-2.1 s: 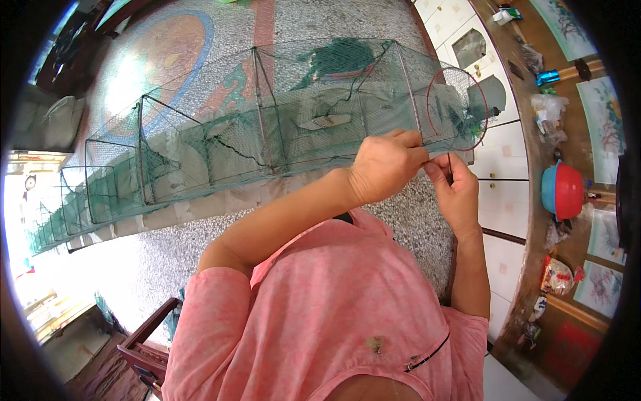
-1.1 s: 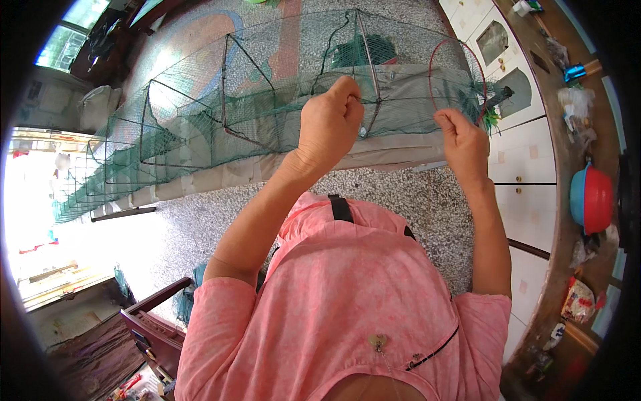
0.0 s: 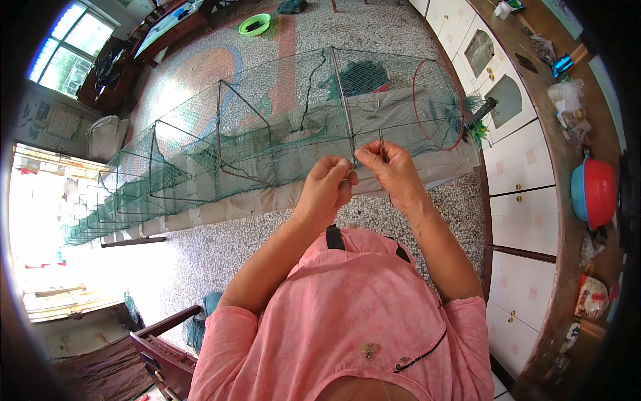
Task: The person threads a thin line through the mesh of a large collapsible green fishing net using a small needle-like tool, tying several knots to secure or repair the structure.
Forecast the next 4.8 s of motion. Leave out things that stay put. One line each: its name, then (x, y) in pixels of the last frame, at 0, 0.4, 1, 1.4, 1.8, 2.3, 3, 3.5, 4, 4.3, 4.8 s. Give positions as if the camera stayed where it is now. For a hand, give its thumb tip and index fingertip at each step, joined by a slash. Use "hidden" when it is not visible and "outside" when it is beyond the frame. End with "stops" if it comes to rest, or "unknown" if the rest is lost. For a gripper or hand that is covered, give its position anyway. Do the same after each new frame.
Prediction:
thin dark netting needle: (383, 148) (387, 157) (368, 190) (369, 155) (384, 149) (438, 174) (494, 41) (249, 146) (229, 181) (215, 198) (215, 175)
left hand: (345, 162)/(348, 165) (355, 158)/(358, 155) (344, 142)/(343, 147) (345, 145)/(344, 149) (328, 135)/(332, 123) (297, 209)/(304, 203) (264, 211)/(264, 214) (214, 185)/(221, 190) (222, 190)/(231, 194) (226, 187)/(234, 193) (223, 181)/(220, 183)
right hand: (360, 155)/(360, 156) (366, 159)/(371, 159) (360, 138)/(355, 145) (361, 152)/(360, 143) (376, 149)/(379, 143) (457, 112)/(442, 112) (510, 3)/(502, 6) (256, 144)/(250, 141) (237, 181)/(230, 173) (218, 195)/(214, 189) (176, 194)/(172, 184)

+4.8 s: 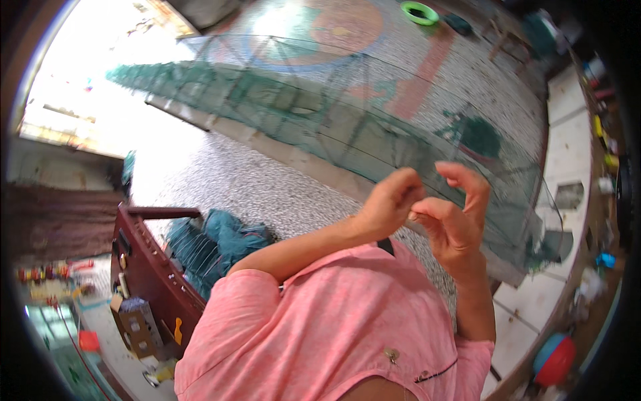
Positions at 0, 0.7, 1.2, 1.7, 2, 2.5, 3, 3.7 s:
thin dark netting needle: (452, 209) (520, 211) (442, 206) (478, 213) (502, 217) (544, 226) (512, 194) (466, 157)
left hand: (419, 194)/(415, 192) (435, 176)/(436, 176) (435, 173)/(432, 177) (444, 173)/(439, 169) (444, 177)/(440, 173) (422, 174)/(419, 179) (418, 145)/(420, 153) (429, 168)/(426, 157)
right hand: (426, 205)/(436, 196) (526, 224)/(527, 217) (443, 214)/(448, 212) (445, 185)/(449, 182) (462, 170)/(460, 174) (544, 232)/(545, 229) (510, 183)/(504, 174) (455, 169)/(461, 162)

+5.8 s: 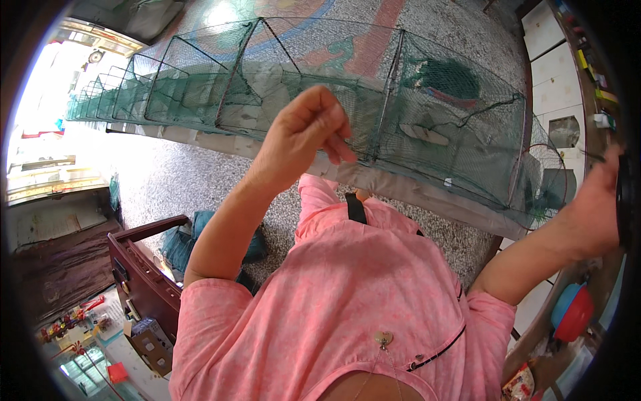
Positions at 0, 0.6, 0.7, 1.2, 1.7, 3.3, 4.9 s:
thin dark netting needle: (597, 157) (406, 140) (406, 139) (470, 103) hidden hidden hidden
left hand: (339, 110)/(342, 120) (350, 111)/(347, 122) (344, 107)/(340, 119) (357, 116)/(353, 117) (350, 88)/(357, 101) (366, 87)/(368, 96) (376, 85)/(376, 89)

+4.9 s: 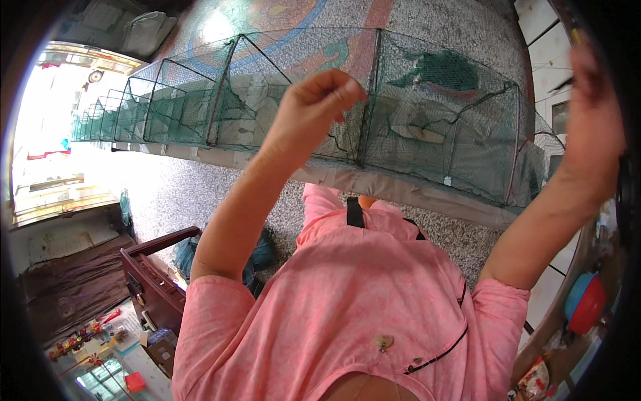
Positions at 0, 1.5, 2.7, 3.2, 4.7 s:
thin dark netting needle: hidden (575, 59) (373, 87) (446, 7) (377, 84)
left hand: (356, 92)/(358, 96) (375, 106)/(378, 93) (326, 58)/(330, 72) (363, 77)/(368, 69) (341, 60)/(343, 73)

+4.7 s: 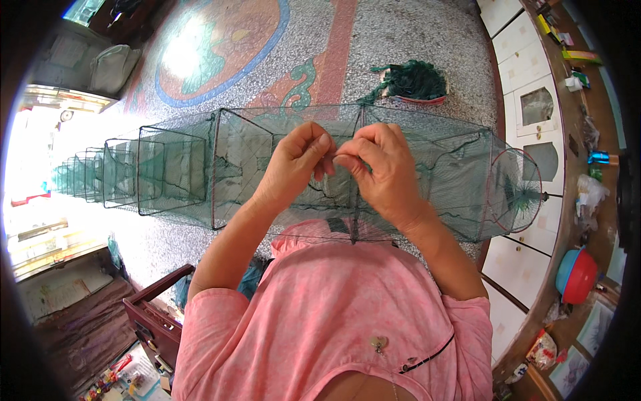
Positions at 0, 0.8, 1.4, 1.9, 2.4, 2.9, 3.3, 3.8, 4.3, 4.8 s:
thin dark netting needle: (365, 165) (376, 152) (384, 143) (461, 126) (567, 112) (383, 132) (349, 129) (373, 125) (398, 120) (394, 129)
left hand: (328, 137)/(330, 148) (347, 138)/(348, 146) (332, 130)/(334, 140) (329, 123)/(330, 132) (355, 133)/(357, 137) (332, 114)/(333, 125) (314, 106)/(317, 119) (362, 141)/(370, 119) (334, 88)/(338, 99) (333, 104)/(334, 112)
right hand: (342, 159)/(346, 153) (495, 104)/(490, 101) (379, 146)/(381, 142) (356, 114)/(360, 101) (586, 84)/(571, 77) (388, 137)/(387, 131) (350, 134)/(353, 125) unknown

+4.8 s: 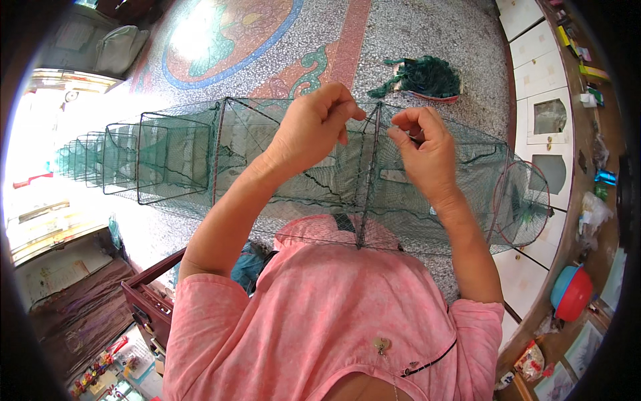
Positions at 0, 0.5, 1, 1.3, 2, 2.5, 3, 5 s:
thin dark netting needle: (411, 134) (461, 115) (532, 92) (417, 128) (390, 120) hidden hidden (443, 83)
left hand: (349, 102)/(349, 110) (347, 90)/(348, 97) (370, 94)/(373, 100) (360, 71)/(362, 80) (363, 99)/(359, 102) (357, 73)/(359, 74) (361, 68)/(368, 79) (353, 122)/(363, 123)
right hand: (394, 132)/(398, 121) (364, 71)/(364, 59) (539, 52)/(530, 43) (420, 130)/(421, 124) (383, 123)/(387, 114) (354, 47)/(363, 54) (469, 77)/(468, 74) (436, 85)/(434, 82)

